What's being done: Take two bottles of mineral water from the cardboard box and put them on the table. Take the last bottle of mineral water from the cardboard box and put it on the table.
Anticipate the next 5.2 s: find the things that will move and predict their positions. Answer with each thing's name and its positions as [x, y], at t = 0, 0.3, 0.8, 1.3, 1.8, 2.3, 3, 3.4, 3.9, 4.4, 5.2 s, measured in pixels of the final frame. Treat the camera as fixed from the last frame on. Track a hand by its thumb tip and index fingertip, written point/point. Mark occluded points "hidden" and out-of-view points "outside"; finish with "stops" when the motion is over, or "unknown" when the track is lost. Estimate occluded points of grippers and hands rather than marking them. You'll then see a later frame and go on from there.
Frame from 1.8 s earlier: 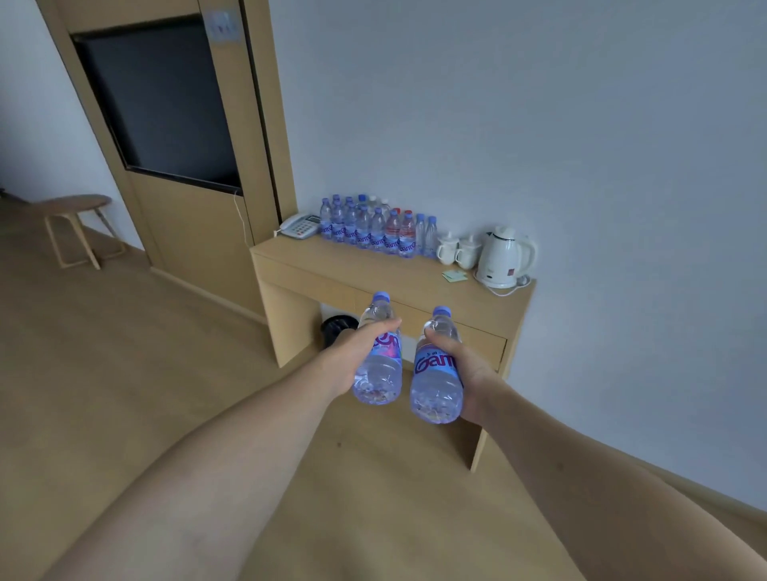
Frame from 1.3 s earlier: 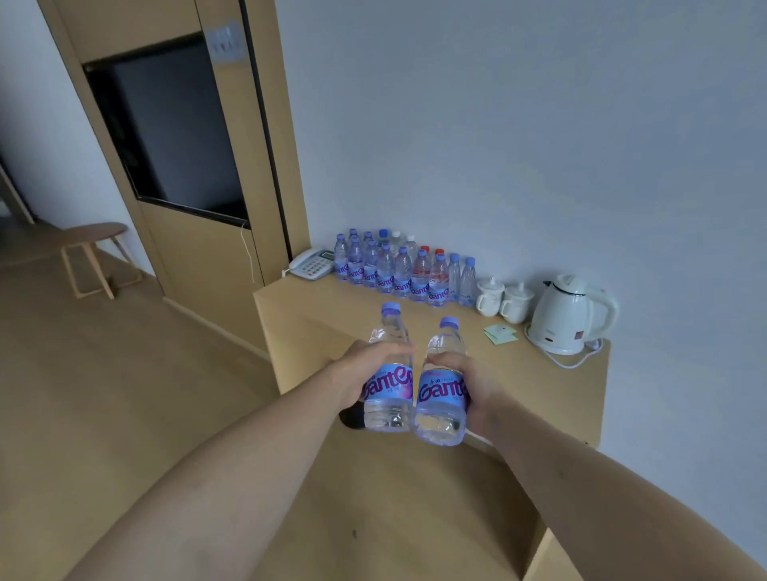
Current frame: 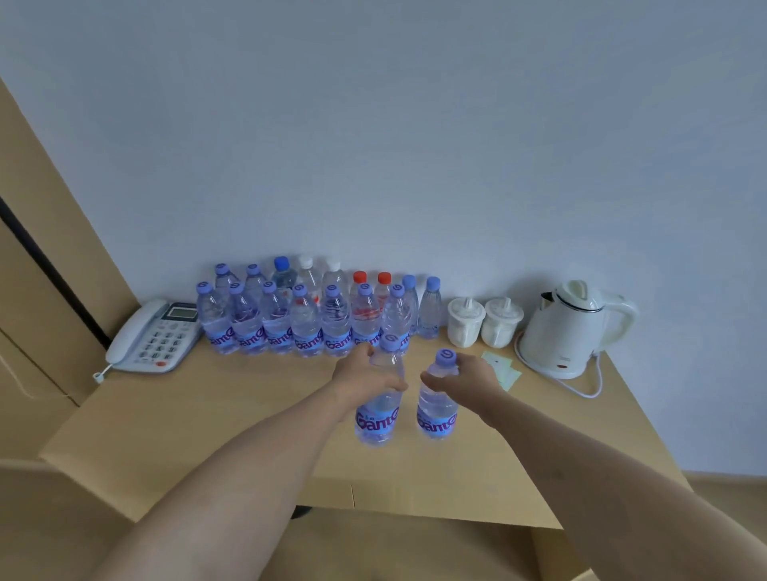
Ganten water bottle with purple cap: [380, 401] [381, 374] [378, 359] [378, 358] [355, 357] [268, 354] [218, 347] [218, 349] [209, 334] [209, 334] hidden
Ganten water bottle with purple cap: [439, 398] [435, 361] [428, 325] [424, 321] [420, 324] [420, 324] [420, 324] [420, 324] [420, 324] [420, 324] hidden
left hand: [409, 381]/[384, 359] [400, 359]/[382, 336] [397, 343]/[378, 320] [396, 344]/[378, 321] [372, 343]/[358, 333] [276, 337]/[260, 325] [214, 334]/[204, 318] [213, 334]/[200, 317] [235, 312]/[229, 291] [466, 482]/[474, 426] unknown
right hand: [423, 374]/[435, 373] [432, 339]/[442, 339] [429, 307]/[431, 303] [424, 304]/[428, 292] [386, 301]/[391, 295] [286, 328]/[295, 318] [228, 322]/[240, 316] [224, 330]/[233, 325] [256, 327]/[271, 318] [490, 512]/[524, 500] unknown

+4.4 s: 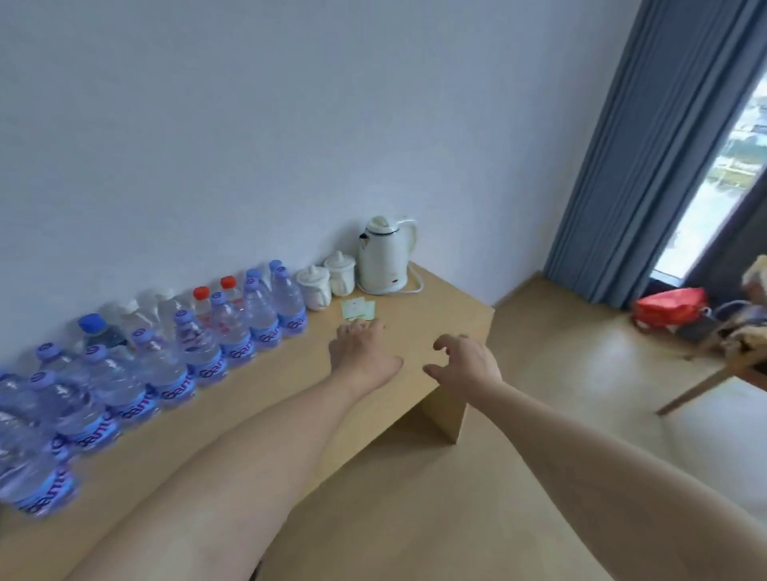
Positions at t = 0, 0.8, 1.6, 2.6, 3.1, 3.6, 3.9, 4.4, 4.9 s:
left hand: [401, 359]/[382, 329] outside outside outside outside outside outside outside outside
right hand: [423, 365]/[433, 347] outside outside outside outside outside outside outside outside

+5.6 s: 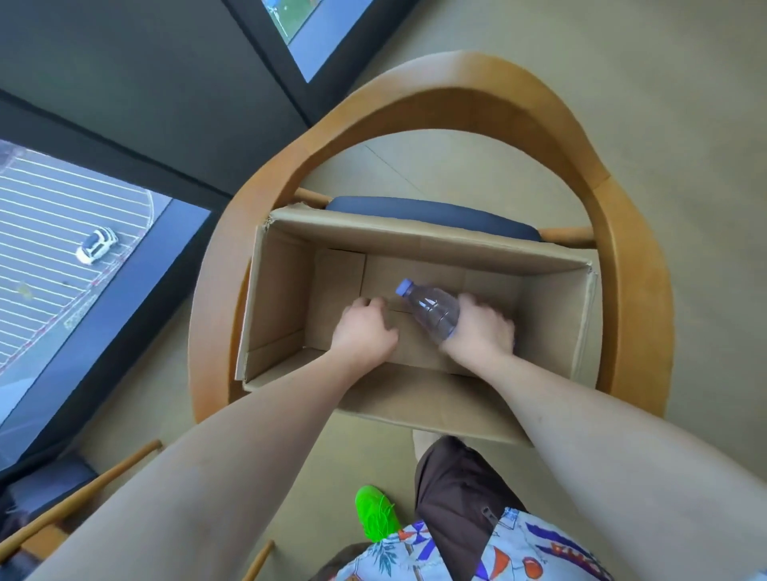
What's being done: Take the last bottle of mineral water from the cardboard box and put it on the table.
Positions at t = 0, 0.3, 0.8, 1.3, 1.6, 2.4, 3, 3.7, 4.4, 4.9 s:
Ganten water bottle with purple cap: [448, 321] [392, 315] [52, 564] outside outside outside outside outside outside outside
left hand: [391, 329]/[381, 303] [342, 330]/[328, 298] outside outside outside outside outside outside outside outside
right hand: [445, 337]/[458, 313] [384, 349]/[401, 304] outside/[60, 533] outside outside outside unknown

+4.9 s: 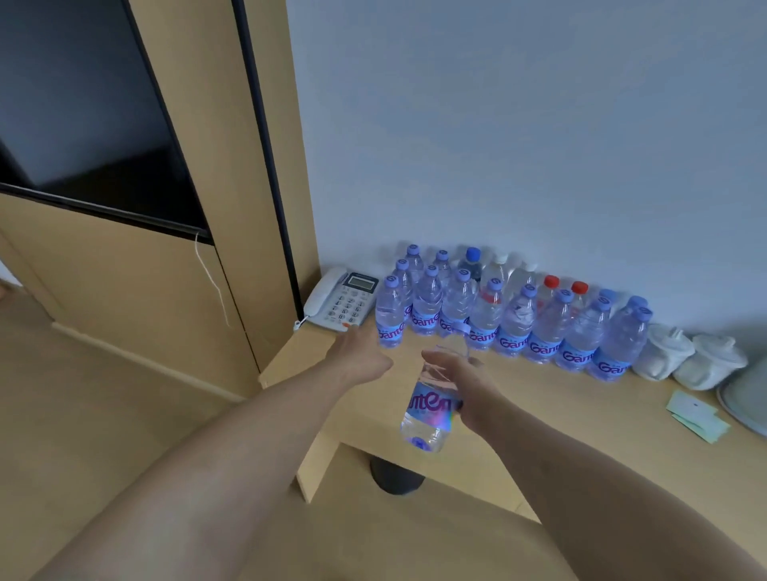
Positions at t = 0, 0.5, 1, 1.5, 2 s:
Ganten water bottle with purple cap: [437, 394] [421, 332] [418, 315] stops
left hand: [391, 361]/[379, 340] [373, 313]/[361, 306] [379, 310]/[367, 302] [384, 311]/[375, 303] [383, 312]/[377, 301]
right hand: [420, 355]/[440, 359] [409, 331]/[421, 316] [427, 315]/[418, 295] [406, 304]/[427, 297] [407, 303]/[423, 295]

